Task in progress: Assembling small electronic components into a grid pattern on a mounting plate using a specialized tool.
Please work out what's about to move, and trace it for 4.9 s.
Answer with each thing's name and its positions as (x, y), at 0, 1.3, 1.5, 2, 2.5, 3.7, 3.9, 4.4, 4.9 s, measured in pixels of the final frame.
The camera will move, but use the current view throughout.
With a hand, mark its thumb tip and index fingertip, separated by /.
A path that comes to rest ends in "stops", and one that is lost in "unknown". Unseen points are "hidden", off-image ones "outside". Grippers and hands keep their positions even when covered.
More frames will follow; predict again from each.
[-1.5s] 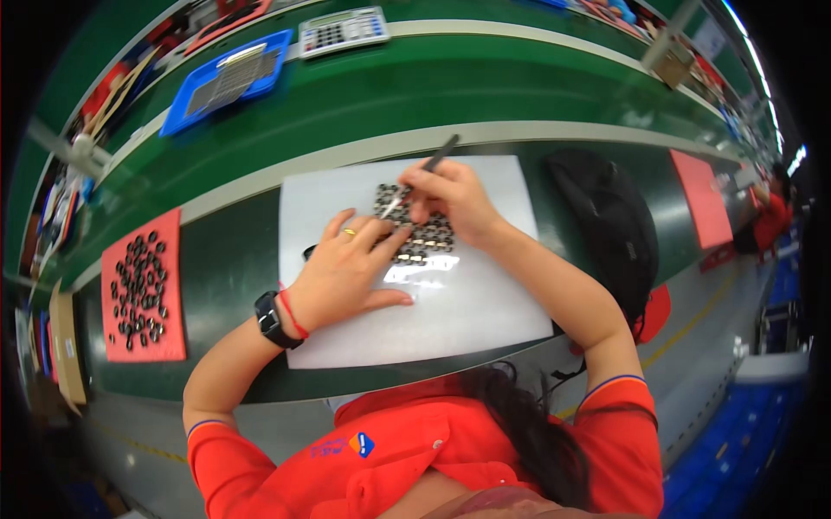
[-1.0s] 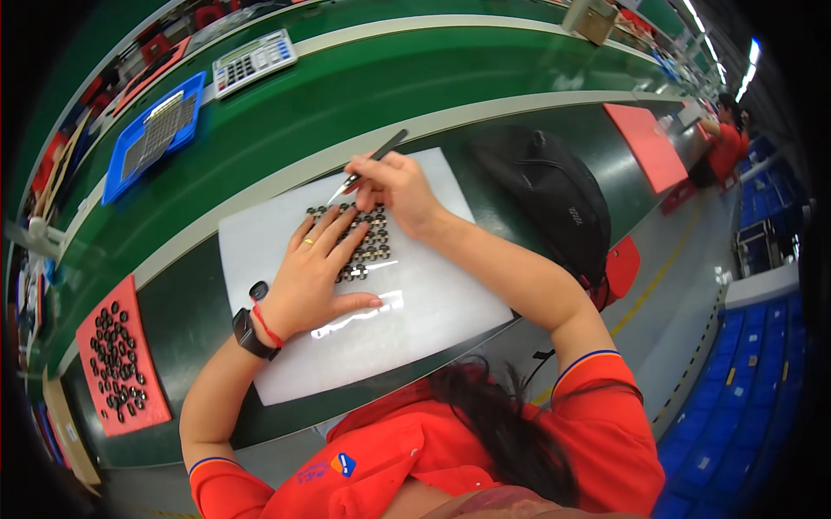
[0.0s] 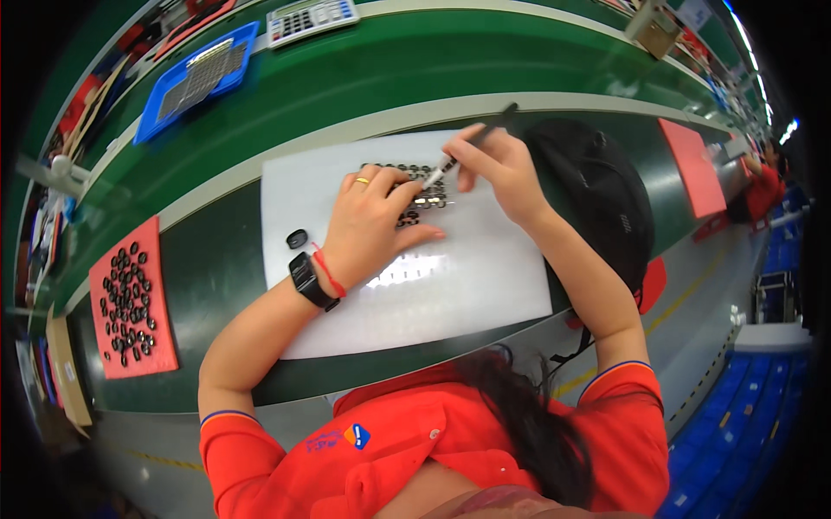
black tweezers with white tips: (467, 147) (460, 170) (472, 169) (470, 181) (470, 179) (470, 179) (469, 179) (472, 178) (468, 173)
left hand: (436, 232)/(420, 186) (421, 236)/(427, 202) (422, 230)/(425, 206) (421, 228)/(422, 214) (422, 229)/(424, 213) (423, 227)/(425, 211) (425, 229)/(427, 213) (427, 228)/(428, 211) (423, 229)/(422, 214)
right hand: (460, 144)/(450, 148) (449, 170)/(441, 179) (470, 164)/(459, 163) (456, 191)/(448, 185) (455, 190)/(447, 184) (463, 180)/(452, 178) (461, 187)/(451, 180) (466, 179)/(456, 177) (458, 180)/(448, 177)

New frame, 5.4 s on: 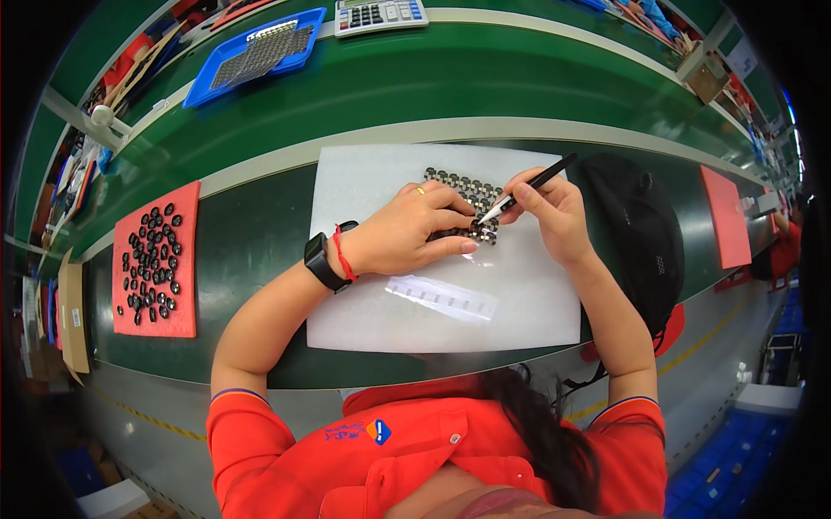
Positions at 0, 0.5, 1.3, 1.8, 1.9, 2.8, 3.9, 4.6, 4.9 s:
black tweezers with white tips: (526, 189) (522, 185) (438, 145) (442, 159) (442, 159) (436, 170) (435, 172) stops
clear sheet of black and gold components: (464, 208) (444, 223) stops
black oval plastic housing: (348, 226) (348, 226) (385, 210) (387, 215) (386, 216) (391, 221) stops
small black and gold component: hidden hidden (392, 186) (397, 203) (398, 205) (391, 218) stops
left hand: (466, 246)/(473, 225) (344, 185)/(340, 165) (385, 226)/(387, 198) (388, 230)/(383, 201) (391, 235)/(385, 195) (385, 238)/(386, 211) stops
right hand: (521, 186)/(509, 188) (529, 173)/(515, 175) (430, 141)/(421, 151) (431, 156)/(422, 164) (432, 157)/(425, 166) (419, 178)/(415, 180) (419, 178)/(415, 180) (417, 180)/(413, 184) (416, 188)/(412, 188)

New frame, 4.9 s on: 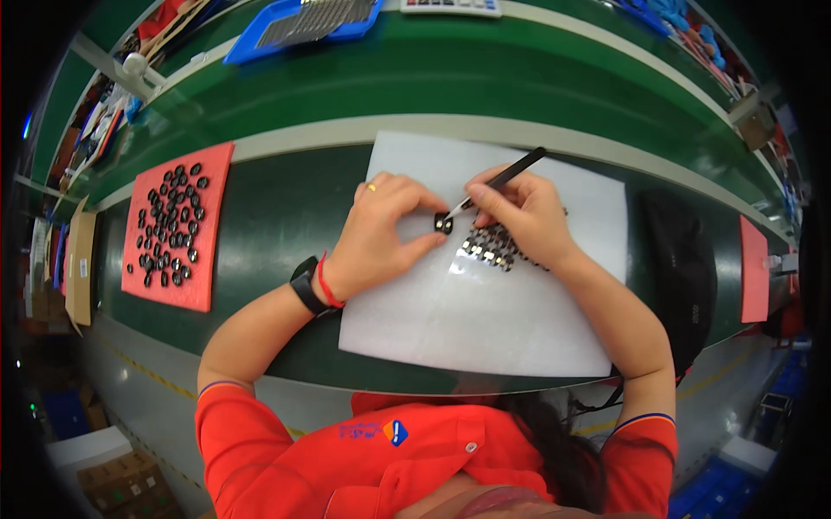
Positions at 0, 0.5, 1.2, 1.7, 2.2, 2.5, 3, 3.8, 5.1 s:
black tweezers with white tips: (496, 182) (493, 181) (492, 186) (507, 169) (508, 164) (507, 170) (514, 169) (517, 163) (578, 175)
clear sheet of black and gold components: (504, 241) (504, 241) (504, 241) (504, 241) (504, 241) (504, 241) (504, 241) (504, 241) (514, 226)
black oval plastic housing: (443, 223) (442, 222) (442, 222) (442, 221) (349, 185) (150, 235) hidden hidden hidden
right hand: (476, 190)/(470, 189) (472, 191)/(468, 190) (473, 197)/(470, 189) (488, 174)/(484, 170) (492, 169)/(486, 170) (490, 170)/(486, 171) (493, 174)/(489, 176) (502, 159)/(493, 163) (568, 168)/(556, 171)

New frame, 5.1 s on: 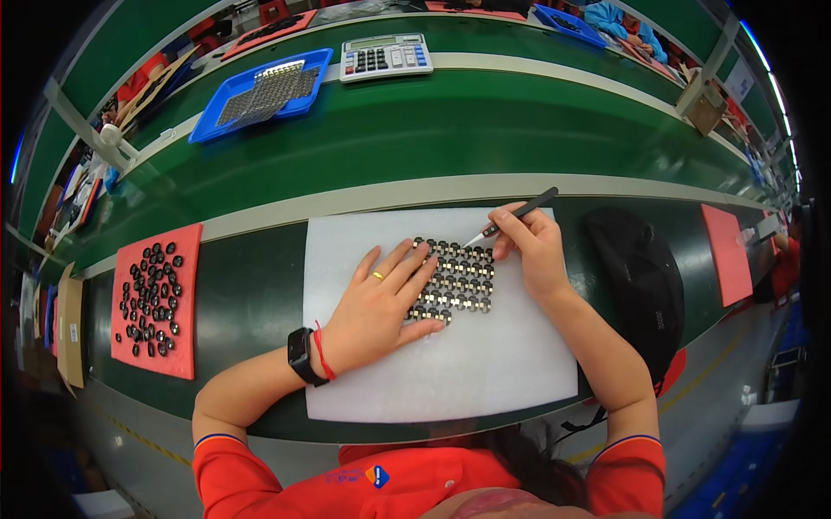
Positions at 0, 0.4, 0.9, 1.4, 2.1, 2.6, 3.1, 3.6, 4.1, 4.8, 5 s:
black tweezers with white tips: (512, 217) (530, 225) (532, 224) (523, 218) (536, 205) (528, 235) (524, 216) (531, 219) (525, 226) (522, 238) (521, 240)
left hand: (436, 325)/(435, 260) (434, 419)/(474, 366) (416, 432)/(466, 402) (426, 434)/(461, 400) (435, 448)/(496, 382) (444, 435)/(492, 373) unknown
right hand: (501, 212)/(491, 217) (521, 222)/(512, 236) (526, 225)/(511, 240) (520, 215)/(505, 229) (535, 196)/(518, 208) (530, 205)/(514, 216) (528, 198)/(494, 204) (535, 204)/(498, 207) (539, 211)/(512, 231) (502, 247)/(496, 240) (499, 249)/(493, 242)

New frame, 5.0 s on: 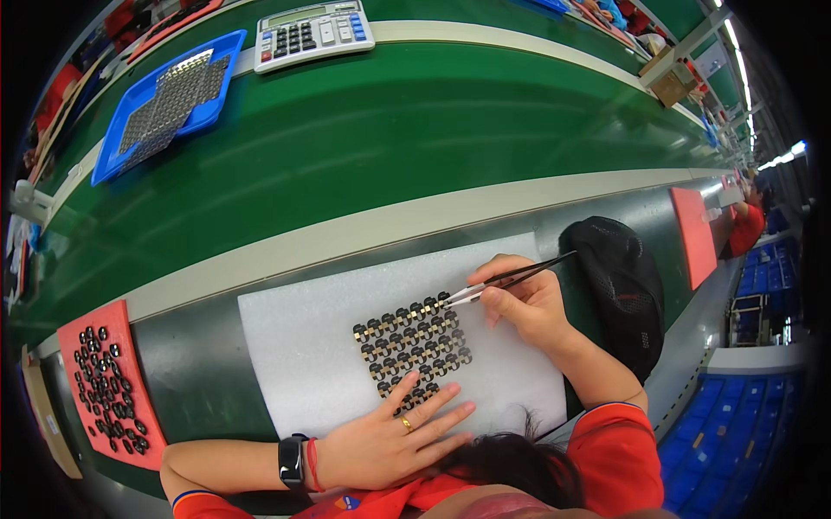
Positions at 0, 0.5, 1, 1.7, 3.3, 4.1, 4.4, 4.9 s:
black tweezers with white tips: (508, 278) (509, 270) (514, 271) (514, 277) (511, 274) (501, 263) stops
right hand: (482, 292)/(473, 280) (485, 280)/(475, 271) (495, 280)/(484, 268) (495, 286)/(485, 276) (490, 282)/(477, 275) (481, 270)/(470, 263) (481, 265)/(467, 261) (470, 281)/(472, 264)

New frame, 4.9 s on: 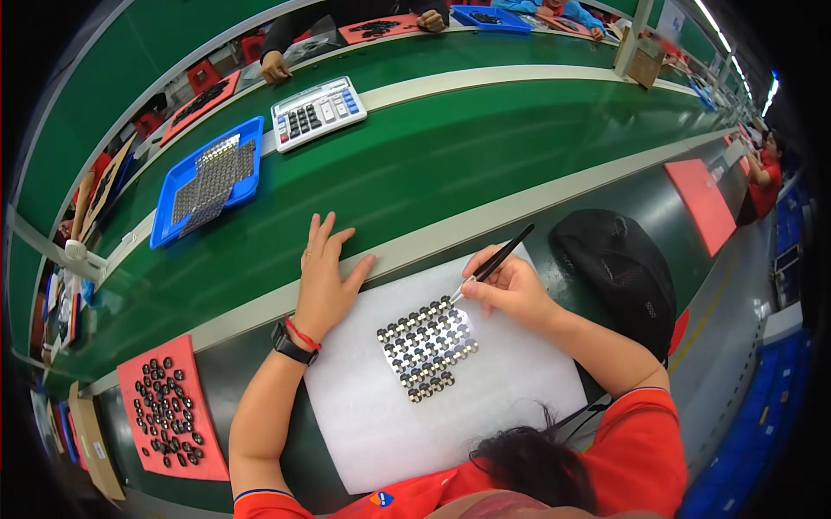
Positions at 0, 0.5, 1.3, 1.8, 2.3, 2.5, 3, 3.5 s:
left hand: (370, 260)/(351, 232) (369, 262)/(355, 249) (371, 262)/(358, 252) unknown
right hand: (467, 287)/(468, 274) (468, 290)/(467, 277) (476, 279)/(467, 277) (478, 273)/(468, 276) (477, 275)/(467, 278) (478, 274)/(469, 276) stops

